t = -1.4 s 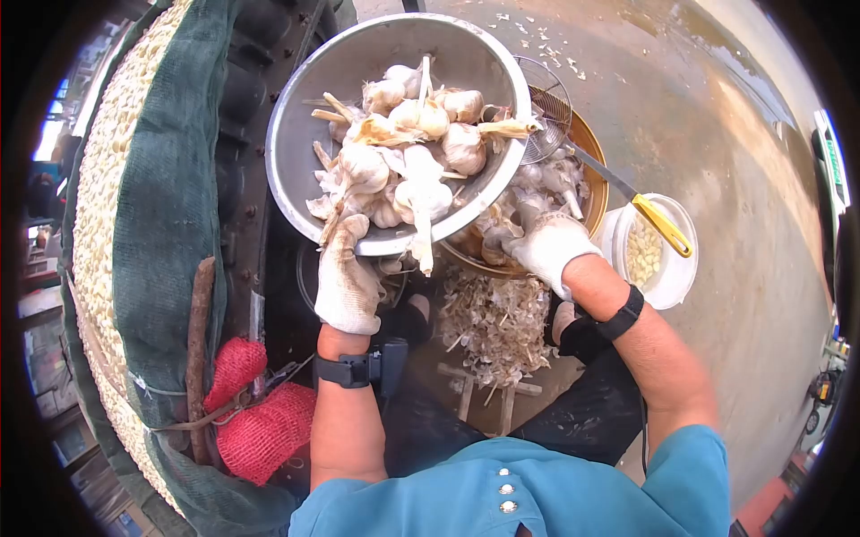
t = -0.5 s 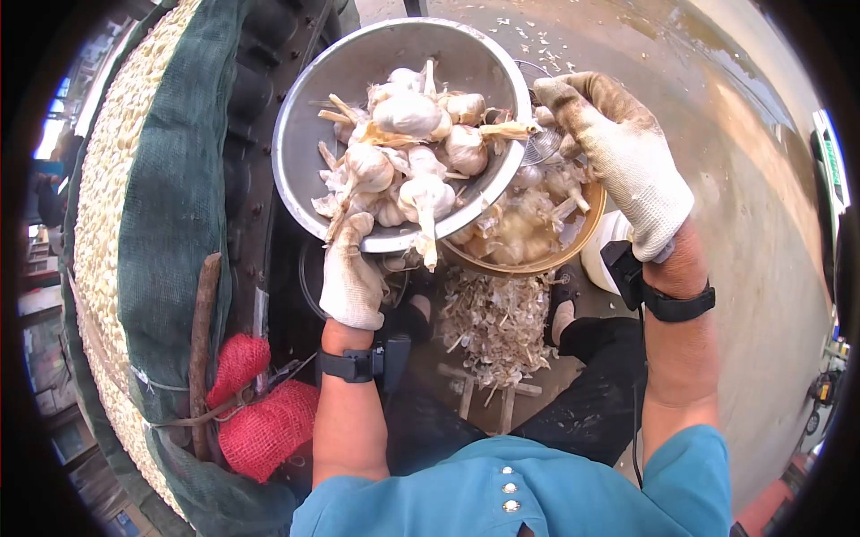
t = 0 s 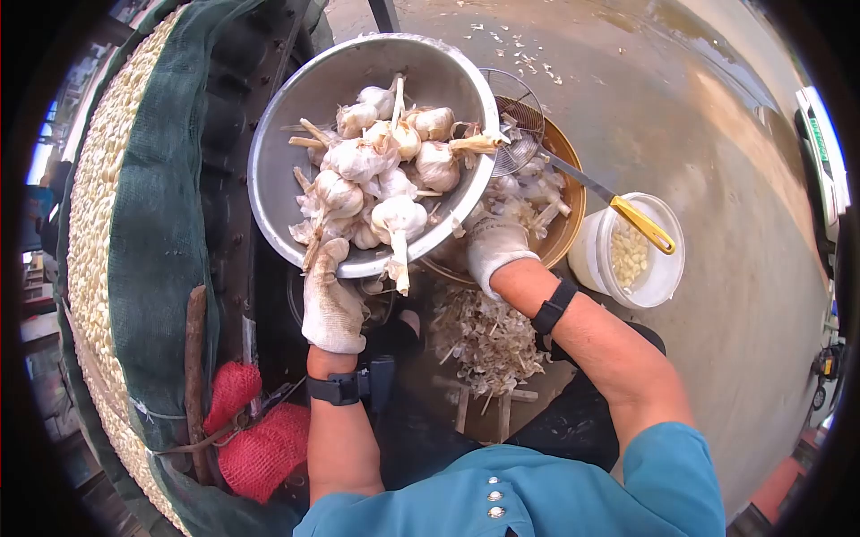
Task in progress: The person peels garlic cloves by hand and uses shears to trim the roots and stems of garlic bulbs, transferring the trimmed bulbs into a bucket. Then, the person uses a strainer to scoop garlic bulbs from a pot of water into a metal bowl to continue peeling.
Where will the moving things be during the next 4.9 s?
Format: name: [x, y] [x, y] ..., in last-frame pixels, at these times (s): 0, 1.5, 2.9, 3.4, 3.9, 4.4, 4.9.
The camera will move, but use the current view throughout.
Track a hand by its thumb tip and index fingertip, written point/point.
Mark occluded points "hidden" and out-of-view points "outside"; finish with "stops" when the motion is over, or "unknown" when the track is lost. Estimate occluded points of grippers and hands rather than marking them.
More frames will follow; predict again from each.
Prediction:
wire strainer with yellow handle: [571, 172] [571, 172] [572, 178] [584, 174] [585, 209] [581, 224] [568, 237]
right hand: [471, 244]/[470, 221] [555, 213]/[556, 207] [608, 223]/[608, 232] [633, 224]/[630, 231] [634, 264]/[630, 264] [640, 282]/[631, 284] [612, 278]/[610, 292]

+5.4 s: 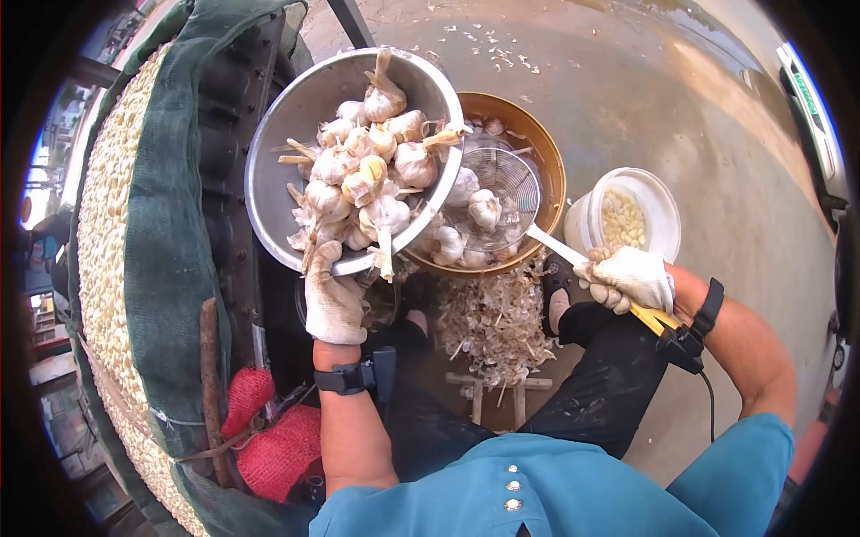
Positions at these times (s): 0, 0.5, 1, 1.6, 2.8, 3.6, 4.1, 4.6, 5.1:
metal bowl: [353, 161] [341, 162] [353, 162] [375, 153] [388, 155] [396, 149] [382, 153] [354, 150] [372, 151]
wire strainer with yellow handle: [537, 234] [584, 177] [506, 75] [586, 173] [579, 170] [574, 171] [574, 171] [574, 171] [544, 164]
purplish garlic bulb with long stem: hidden hidden hidden hidden hidden hidden [468, 217] [344, 162] [372, 109]
right hand: [583, 269]/[590, 284] [632, 233]/[633, 248] [611, 168]/[603, 166] [619, 225]/[607, 197] [596, 200]/[586, 179] [408, 217]/[410, 203] [507, 188]/[493, 183] [426, 168]/[397, 129] [590, 189]/[598, 175]

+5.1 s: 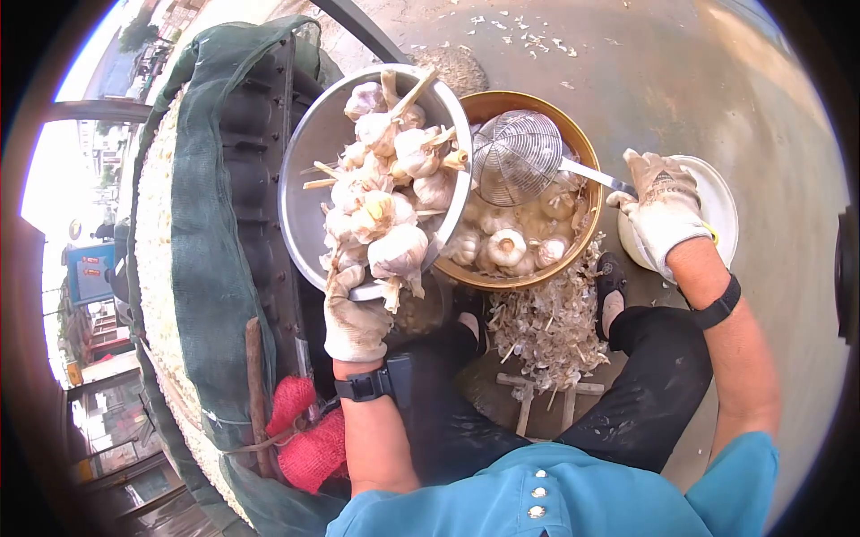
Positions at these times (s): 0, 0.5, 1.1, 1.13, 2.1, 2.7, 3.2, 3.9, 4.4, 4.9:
metal bowl: [375, 180] [374, 178] [443, 189] [452, 191] [493, 181] stops
wire strainer with yellow handle: [571, 166] [592, 146] [641, 140] [647, 142] [673, 148] [628, 149] [374, 311] outside outside outside
left hand: [357, 270]/[357, 242] [362, 279]/[360, 238] [406, 290]/[408, 249] [412, 290]/[414, 251] [459, 258]/[428, 264] [454, 317]/[441, 311] [543, 479]/[567, 432] outside outside outside
right hand: [626, 191]/[635, 174] [654, 215]/[654, 210] [688, 224]/[687, 239] [691, 223]/[690, 239] [703, 233]/[699, 245] [691, 284]/[675, 292] [482, 366]/[469, 381] [318, 524]/[336, 490] [398, 441]/[414, 433] [443, 424]/[459, 417]

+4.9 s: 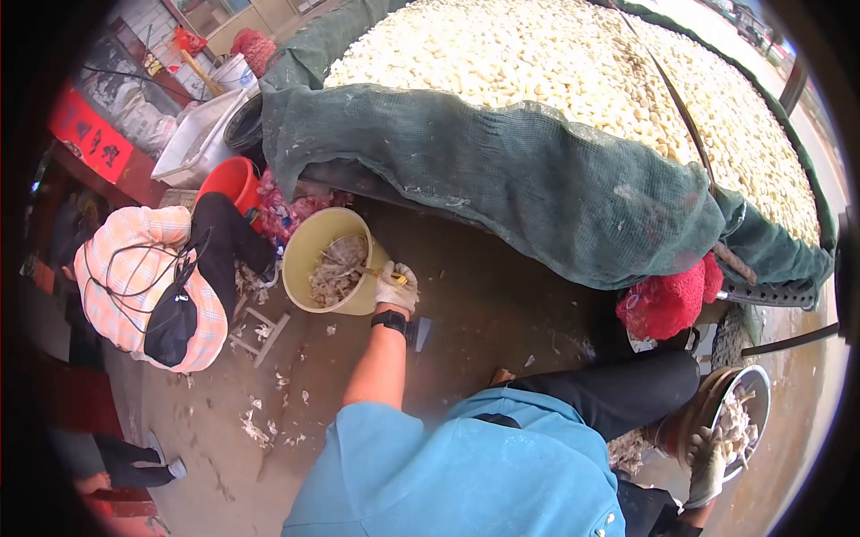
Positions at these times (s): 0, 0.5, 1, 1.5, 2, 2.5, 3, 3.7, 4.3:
orange-handled shears: hidden hidden hidden outside [535, 530] [529, 528] [515, 516] [517, 523] [524, 519]
left hand: [386, 261]/[388, 268] [424, 302]/[439, 303] [705, 351]/[695, 360] [703, 445]/[693, 450] [674, 444]/[662, 445] [682, 456]/[671, 453] [703, 472]/[695, 470] [708, 451]/[713, 441] [736, 444]/[731, 442]
right hand: [721, 429]/[705, 429] [710, 440]/[695, 440] [689, 503]/[683, 494] outside [539, 529]/[527, 529] [539, 530]/[532, 528] [522, 520]/[519, 517] [523, 522]/[523, 520] [527, 508]/[526, 505]

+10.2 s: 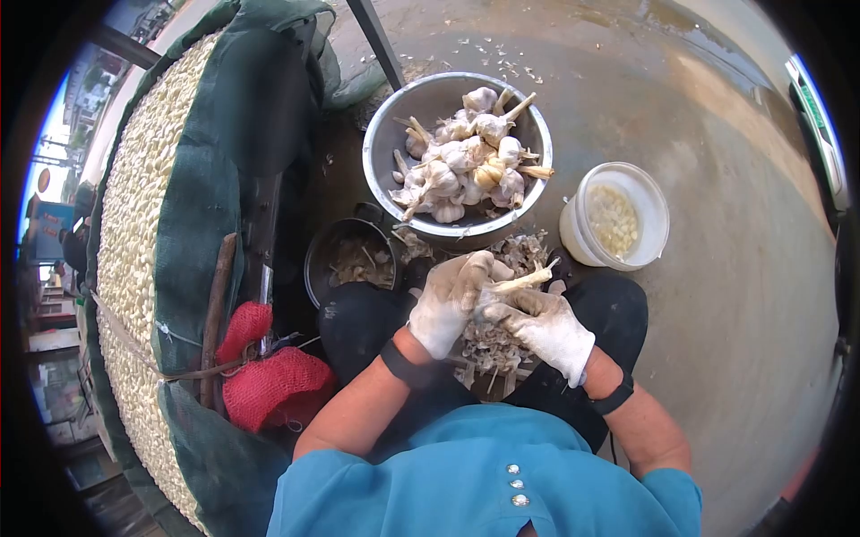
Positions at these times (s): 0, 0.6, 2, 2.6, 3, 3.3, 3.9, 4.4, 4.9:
orange-handled shears: [497, 311] [493, 229] [468, 210] [485, 191] [482, 193] [480, 195] [477, 201] [475, 211] [484, 196]
white garlic bulb with long stem: [486, 295] [480, 220] [458, 188] [459, 188] [459, 188] [461, 188] [469, 195] [467, 192] [456, 189]
left hand: [487, 264]/[501, 278] [477, 196]/[485, 198] [443, 163]/[459, 162] [441, 161]/[454, 156] [447, 158]/[456, 162] [454, 169]/[459, 164] [447, 176]/[463, 173] [443, 171]/[466, 170] [434, 163]/[456, 160]
right hand: [489, 312]/[489, 306] [482, 219]/[481, 241] [455, 217]/[488, 227] [488, 187]/[482, 192] [482, 191]/[487, 202] [480, 195]/[489, 209] [471, 203]/[482, 214] [462, 219]/[486, 220] [482, 201]/[492, 208]

